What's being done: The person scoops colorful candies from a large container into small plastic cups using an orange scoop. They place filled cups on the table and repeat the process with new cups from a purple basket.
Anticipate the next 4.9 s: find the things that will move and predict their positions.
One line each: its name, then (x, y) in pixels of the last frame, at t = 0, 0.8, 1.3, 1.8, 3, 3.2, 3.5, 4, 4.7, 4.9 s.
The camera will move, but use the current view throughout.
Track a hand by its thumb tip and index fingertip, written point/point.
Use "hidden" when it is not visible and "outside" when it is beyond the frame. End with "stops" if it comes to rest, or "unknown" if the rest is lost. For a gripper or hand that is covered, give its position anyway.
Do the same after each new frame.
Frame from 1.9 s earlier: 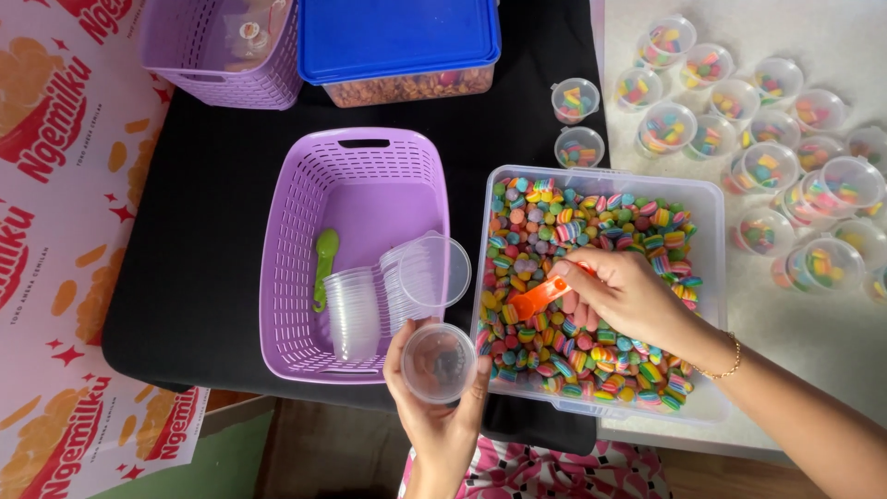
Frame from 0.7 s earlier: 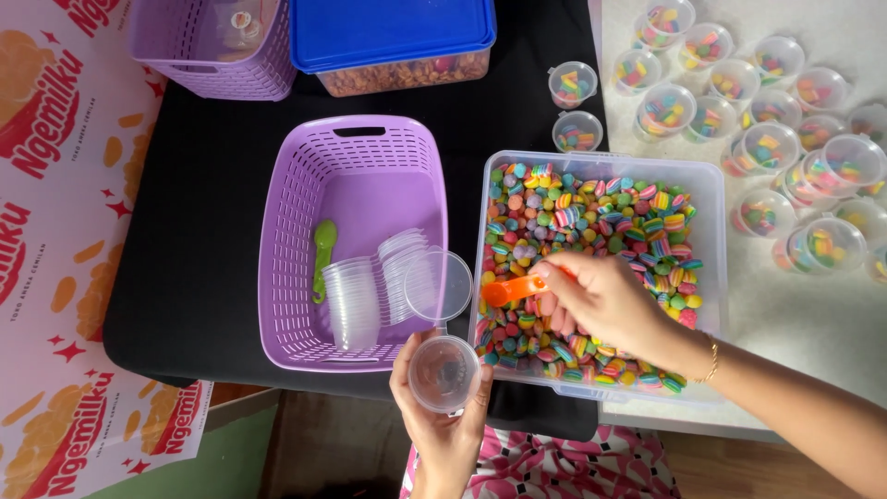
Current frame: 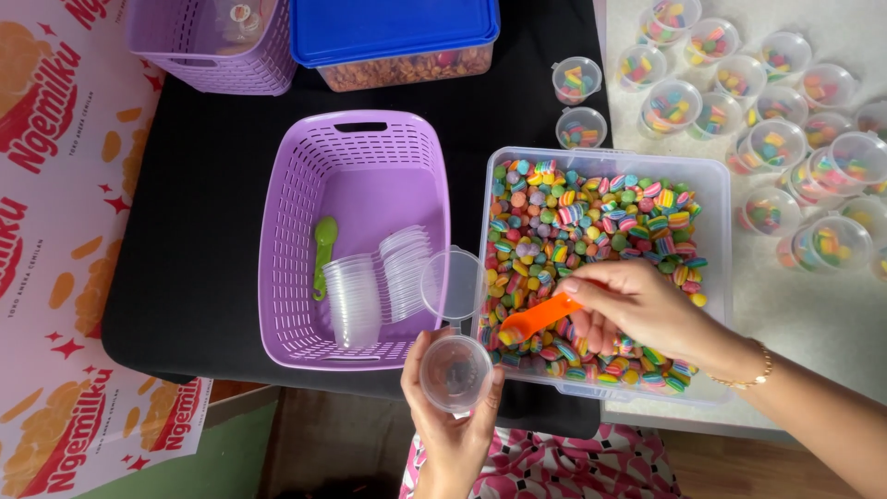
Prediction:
orange plastic scoop: (543, 315) (542, 347) (611, 323) (597, 362) (628, 361) (637, 354) (624, 353) (634, 356) (637, 355) (641, 359)
clear plastic cup with hinged lid: (456, 373) (506, 359) (467, 364) (497, 359) (502, 357) (502, 357) (504, 358) (510, 358) stops
left hand: (498, 377)/(422, 336) (547, 371)/(479, 318) (508, 377)/(433, 328) (534, 372)/(467, 322) (537, 370)/(475, 321) (538, 370)/(478, 321) (539, 371)/(480, 320) (544, 372)/(486, 323) (549, 374)/(490, 321) (549, 370)/(494, 319)
right hand: (567, 290)/(570, 320) (598, 361)/(576, 335) (634, 332)/(629, 306) (626, 371)/(610, 346) (678, 369)/(663, 359) (685, 344)/(666, 341) (676, 366)/(655, 344) (686, 359)/(665, 340) (670, 335)/(653, 343) (669, 332)/(663, 355)

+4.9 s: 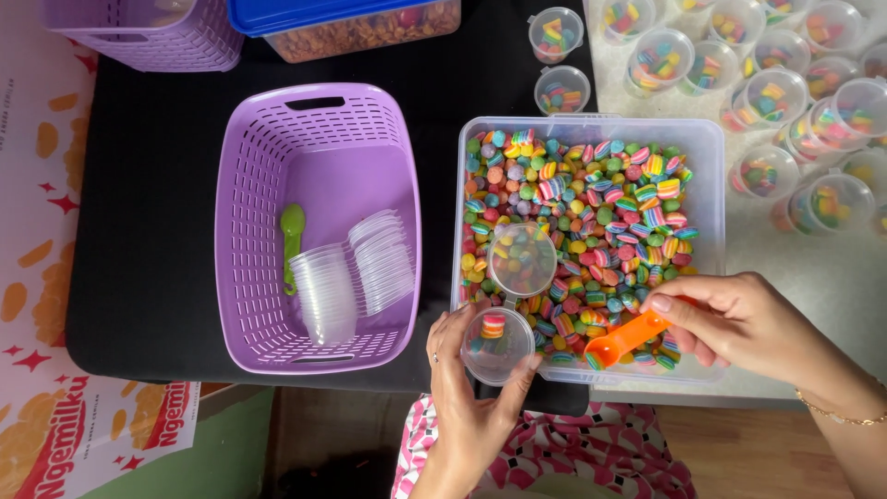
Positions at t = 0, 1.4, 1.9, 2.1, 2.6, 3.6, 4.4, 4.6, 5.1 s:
orange plastic scoop: (631, 335) (577, 289) (573, 289) (573, 285) (602, 298) (692, 263) (625, 269) (631, 257) (628, 269)
clear plastic cup with hinged lid: (498, 345) (480, 341) (481, 344) (482, 342) (496, 343) (485, 338) (495, 316) stops
left hand: (533, 358)/(472, 309) (519, 355)/(447, 305) (521, 357)/(451, 308) (521, 357)/(454, 308) (536, 356)/(476, 306) (526, 354)/(458, 303) (529, 326)/(463, 288) stops
right hand: (660, 307)/(653, 331) (606, 299)/(595, 277) (593, 271)/(578, 266) (588, 258)/(585, 279) (650, 279)/(623, 272) (721, 271)/(721, 248) (657, 281)/(650, 272) (660, 268)/(644, 253) (651, 264)/(635, 264)

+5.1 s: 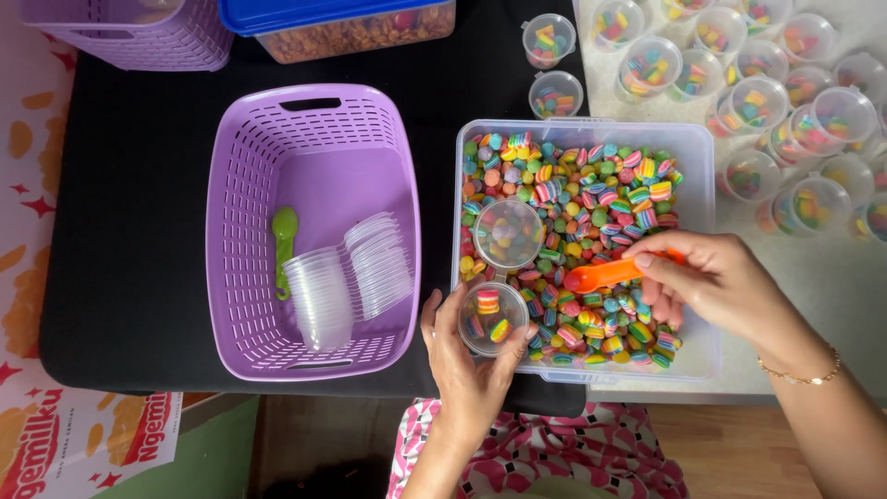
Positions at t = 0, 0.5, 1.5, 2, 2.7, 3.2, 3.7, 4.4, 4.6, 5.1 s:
orange plastic scoop: (618, 270) (623, 268) (637, 237) (621, 250) (595, 234) (609, 246) (610, 254) (574, 300) (526, 312) (651, 241)
left hand: (528, 329)/(463, 291) (535, 335)/(465, 289) (536, 332)/(469, 288) (536, 334)/(471, 288) (537, 333)/(472, 289) (536, 331)/(472, 288) (536, 332)/(471, 288) (541, 339)/(476, 287) stops
right hand: (641, 265)/(625, 265) (657, 257)/(632, 260) (666, 244)/(653, 231) (650, 252)/(632, 250) (630, 256)/(615, 236) (653, 263)/(626, 245) (636, 245)/(617, 245) (616, 311)/(585, 287) (595, 326)/(564, 307) (687, 241)/(675, 232)

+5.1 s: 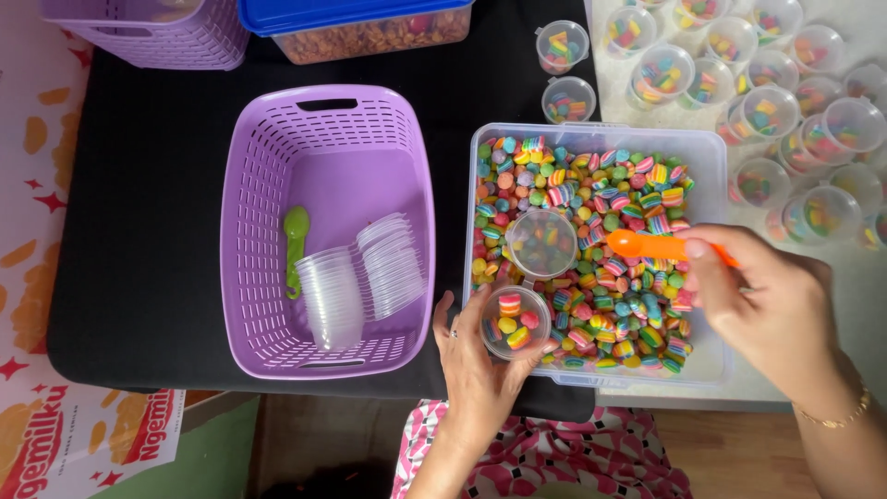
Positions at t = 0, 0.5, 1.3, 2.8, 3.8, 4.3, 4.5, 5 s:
orange plastic scoop: (663, 247) (617, 260) (645, 251) (705, 313) (696, 309) stops
clear plastic cup with hinged lid: (514, 323) (516, 323) (514, 323) (524, 329) (621, 323) (618, 320) (615, 317) (597, 304)
left hand: (555, 343)/(493, 293) (554, 343)/(494, 292) (554, 344)/(490, 289) (564, 351)/(499, 298) (657, 364)/(602, 273) (600, 322)/(589, 278) (595, 325)/(583, 280) (583, 314)/(567, 264)
right hand: (699, 247)/(687, 238) (656, 265)/(631, 255) (675, 236)/(655, 241) (730, 335)/(739, 307) (605, 320)/(592, 272) (613, 320)/(611, 276) (613, 313)/(599, 278) (607, 319)/(606, 259)

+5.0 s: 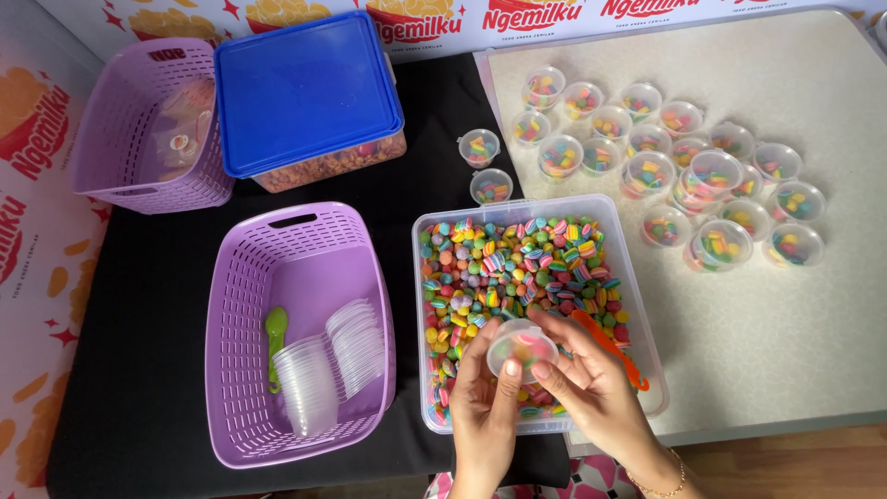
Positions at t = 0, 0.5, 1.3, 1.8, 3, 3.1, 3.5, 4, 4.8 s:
orange plastic scoop: (608, 348) (608, 348) (608, 348) (608, 348) (603, 337) (603, 334) (570, 320) (548, 326) (505, 318)
clear plastic cup with hinged lid: (523, 353) (612, 256) (484, 137) (473, 138) stops
clear plastic cup with hinged lid: hidden hidden hidden hidden (283, 322) (326, 323) (410, 326) (429, 332) (425, 323)
left hand: (513, 365)/(499, 324) (533, 376)/(496, 319) (549, 369)/(539, 330) (529, 389)/(533, 359) (315, 344)/(295, 349) (359, 348)/(343, 360) (453, 329)/(391, 298) (471, 338)/(415, 303) (464, 331)/(403, 297)
right hand: (537, 367)/(532, 314) (630, 251)/(606, 240) (488, 126)/(488, 131) (534, 144)/(534, 130) (626, 379)/(646, 365) (633, 374)/(642, 365) (622, 343)/(615, 327) (562, 340)/(550, 331) (524, 313)/(507, 318)

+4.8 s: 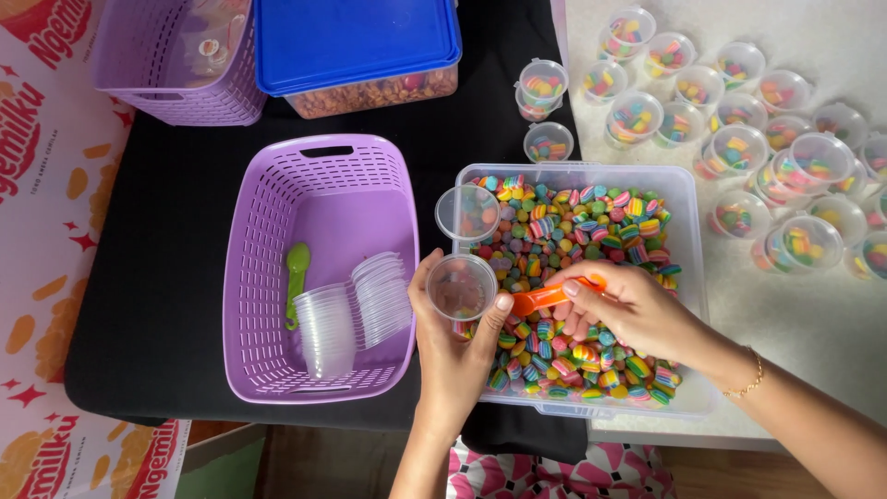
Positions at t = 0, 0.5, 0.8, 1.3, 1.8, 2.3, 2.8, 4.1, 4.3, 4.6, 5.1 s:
orange plastic scoop: (552, 294) (553, 308) (549, 306) (592, 276) (605, 259) (546, 316) (560, 293) (582, 285) (603, 275) (583, 281) (599, 271)
clear plastic cup with hinged lid: (462, 287) (462, 287) (463, 288) (480, 296) stops
left hand: (506, 303)/(440, 254) (506, 302)/(439, 254) (506, 304)/(441, 254) (526, 317)/(466, 271) (526, 312)/(468, 269) (529, 304)/(457, 253) (530, 305)/(457, 252) (515, 303)/(462, 261) stops
right hand: (568, 291)/(546, 293) (568, 297)/(553, 306) (565, 291)/(558, 308) (626, 258)/(598, 265) (639, 261)/(612, 245) (551, 311)/(540, 316) (570, 272)/(563, 293) (598, 285)/(582, 282) (615, 265)/(610, 266) (594, 275)/(581, 279) (620, 246)/(603, 261)

